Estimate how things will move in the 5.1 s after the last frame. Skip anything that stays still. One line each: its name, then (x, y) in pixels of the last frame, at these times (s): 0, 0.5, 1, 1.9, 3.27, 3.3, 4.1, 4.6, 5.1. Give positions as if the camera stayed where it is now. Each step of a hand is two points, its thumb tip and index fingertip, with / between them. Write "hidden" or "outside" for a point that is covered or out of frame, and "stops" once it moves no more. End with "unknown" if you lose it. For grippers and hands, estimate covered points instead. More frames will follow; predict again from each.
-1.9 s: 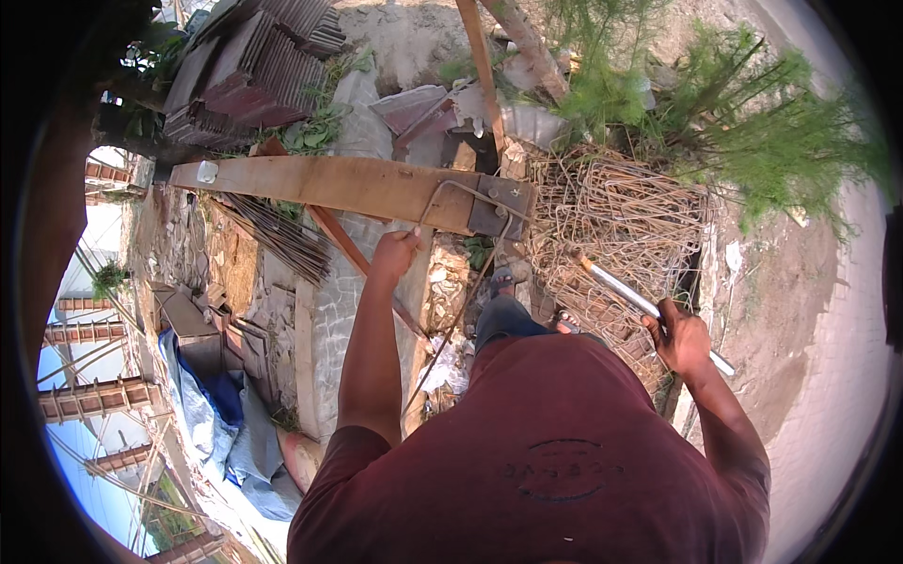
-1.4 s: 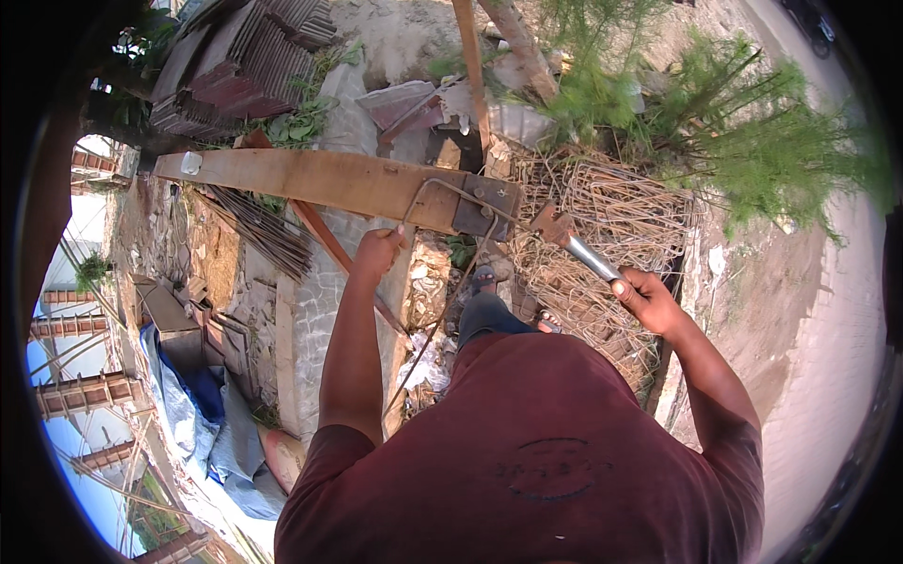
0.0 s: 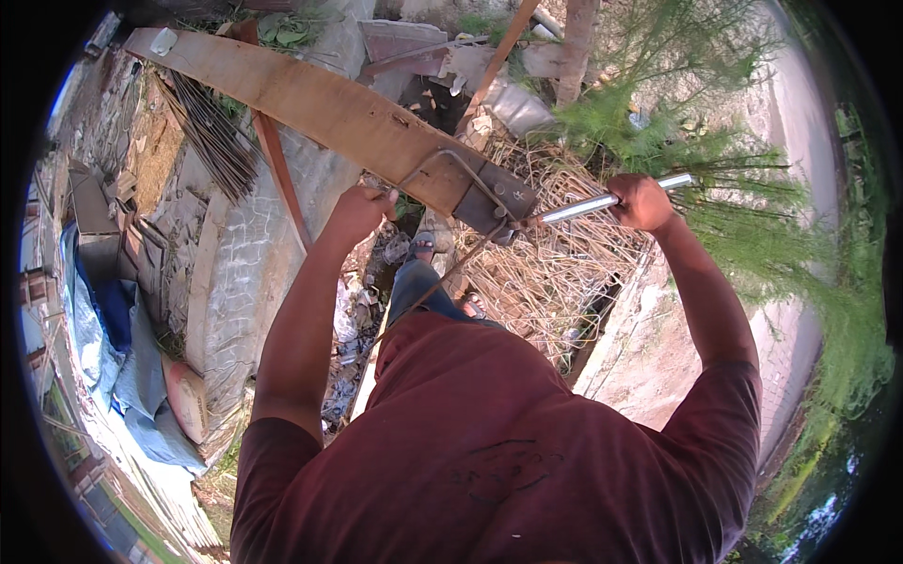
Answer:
silver rebar bending lever: (604, 202) (553, 257) (518, 300) (594, 324) (527, 418) (529, 417) (317, 148) (333, 85) (317, 80)
bent steel rebar rod: (485, 241) (457, 230) (441, 243) (390, 315) hidden hidden hidden hidden hidden
left hand: (396, 196)/(388, 216) (386, 184)/(376, 206) (399, 177)/(390, 193) (429, 267)/(417, 275) (410, 343)/(404, 326) (390, 349)/(383, 336) (335, 345)/(330, 336) (322, 320)/(321, 320) (333, 307)/(335, 310)
right hand: (621, 204)/(620, 194) (608, 293)/(616, 294) (543, 351)/(556, 363) (569, 374)/(565, 377) (524, 431)/(525, 435) (524, 431)/(526, 433) (383, 189)/(399, 180) (371, 116)/(375, 93) (331, 120)/(329, 68)

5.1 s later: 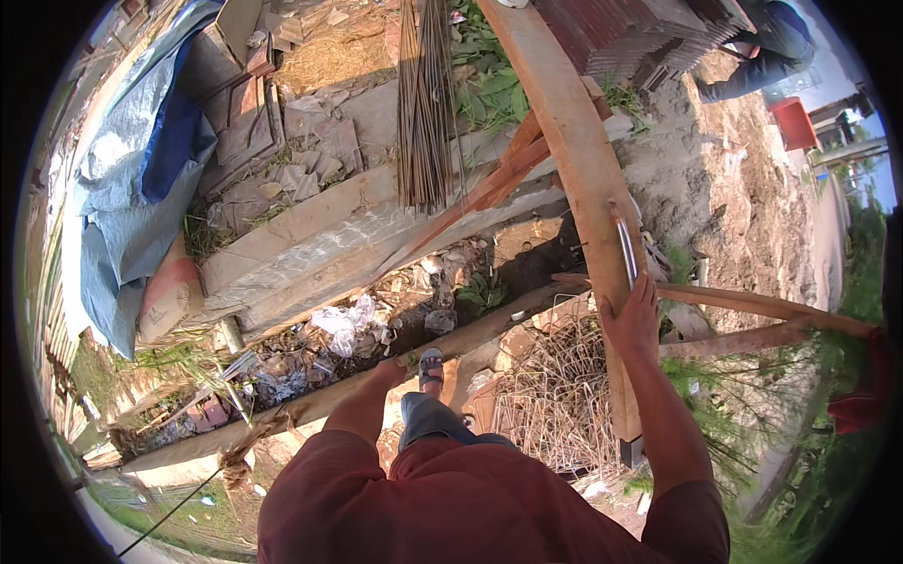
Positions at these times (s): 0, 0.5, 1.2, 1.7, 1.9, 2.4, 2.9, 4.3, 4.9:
silver rebar bending lever: (631, 268) (636, 279) (634, 280) (631, 271) (629, 269) (615, 286) (625, 288) (601, 488) (625, 499)
straight steel rebar rod: hidden (462, 132) (463, 127) (459, 118) (450, 79) (384, 181) (357, 151) (613, 433) (648, 422)
left hand: (406, 368)/(399, 367) (473, 192)/(467, 194) (464, 231)/(459, 236) (472, 270)/(484, 280) (451, 210)/(475, 218) (371, 341)/(375, 344) (348, 376)/(353, 381) (584, 521)/(578, 512) (580, 496)/(578, 483)
right hand: (610, 306)/(648, 275) (611, 319)/(650, 283) (609, 324)/(647, 286) (606, 304)/(644, 275) (605, 299)/(643, 272) (592, 288)/(625, 269) (613, 281)/(628, 278) (592, 488)/(593, 486) (614, 512)/(618, 513)

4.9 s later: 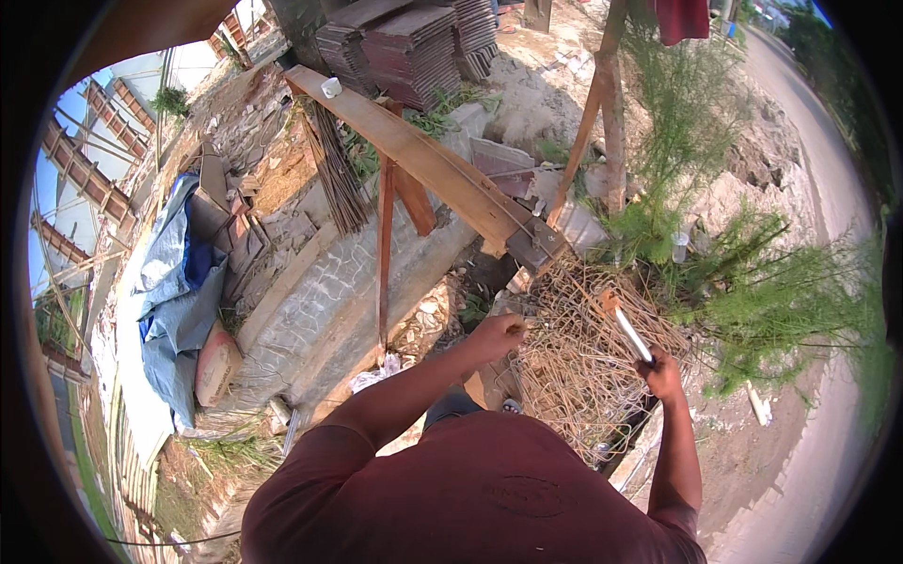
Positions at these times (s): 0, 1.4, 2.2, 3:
silver rebar bending lever: (638, 343) (709, 379) (625, 250) (618, 249)
straight steel rebar rod: (508, 214) (519, 235) (527, 240) (530, 244)
left hand: (527, 333)/(523, 326) (496, 205)/(477, 190) stops
right hand: (638, 367)/(646, 365) (700, 399)/(708, 404) (631, 254)/(631, 244) (621, 249)/(617, 242)

